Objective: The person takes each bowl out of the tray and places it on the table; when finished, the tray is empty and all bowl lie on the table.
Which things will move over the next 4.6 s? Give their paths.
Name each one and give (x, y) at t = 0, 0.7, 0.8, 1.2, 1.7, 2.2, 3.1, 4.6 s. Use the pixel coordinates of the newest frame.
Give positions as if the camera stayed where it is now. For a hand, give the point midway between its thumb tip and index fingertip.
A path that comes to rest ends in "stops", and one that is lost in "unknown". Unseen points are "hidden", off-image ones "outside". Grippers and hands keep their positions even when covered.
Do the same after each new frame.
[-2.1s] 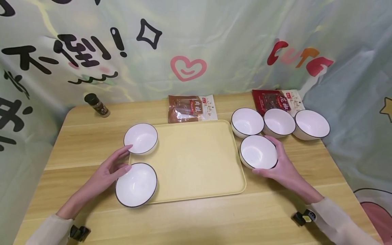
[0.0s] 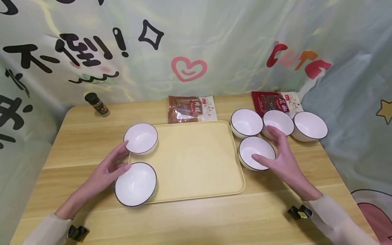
left hand: (130, 154) (129, 166) (129, 169) (130, 180) (130, 185) stops
right hand: (265, 141) (234, 128) (229, 126) (208, 126) (177, 130) (157, 135) (144, 137) (147, 137)

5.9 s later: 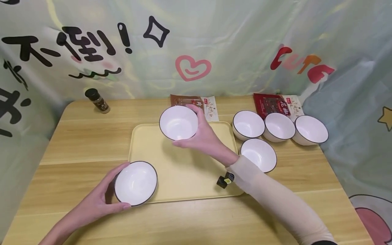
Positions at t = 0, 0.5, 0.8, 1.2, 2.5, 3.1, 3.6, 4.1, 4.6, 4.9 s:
white bowl with black rim: (179, 124) (198, 119) (215, 118) (239, 121) (301, 144) (301, 154) (300, 156) stops
right hand: (182, 123) (202, 119) (219, 117) (243, 120) (306, 143) (304, 153) (302, 155) stops

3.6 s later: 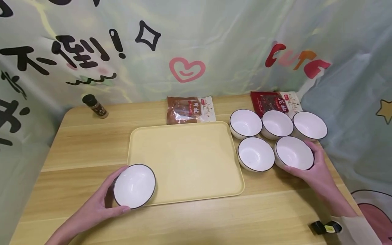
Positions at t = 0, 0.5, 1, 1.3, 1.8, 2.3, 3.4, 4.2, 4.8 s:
left hand: (129, 188) (130, 188) (130, 188) (130, 188) (129, 187) (120, 169) (134, 152) (133, 150) (132, 149)
right hand: (301, 152) (299, 153) (298, 154) (299, 154) (302, 151) (307, 138) (268, 129) (206, 140) (171, 164)

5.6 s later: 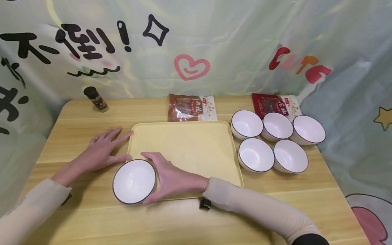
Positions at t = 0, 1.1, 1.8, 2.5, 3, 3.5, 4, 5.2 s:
white bowl with black rim: (134, 182) (132, 181) (147, 164) (171, 143) (198, 131) (232, 124) (265, 121) (330, 141)
right hand: (144, 178) (138, 180) (152, 164) (177, 144) (204, 132) (239, 125) (272, 120) (335, 143)

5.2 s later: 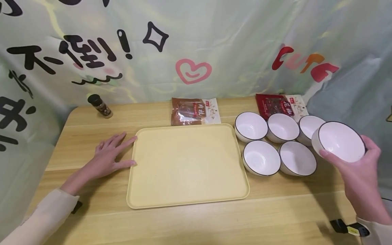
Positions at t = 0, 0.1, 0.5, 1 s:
white bowl with black rim: (339, 142) (342, 145) (345, 156) (338, 161)
right hand: (344, 144) (346, 147) (351, 158) (347, 163)

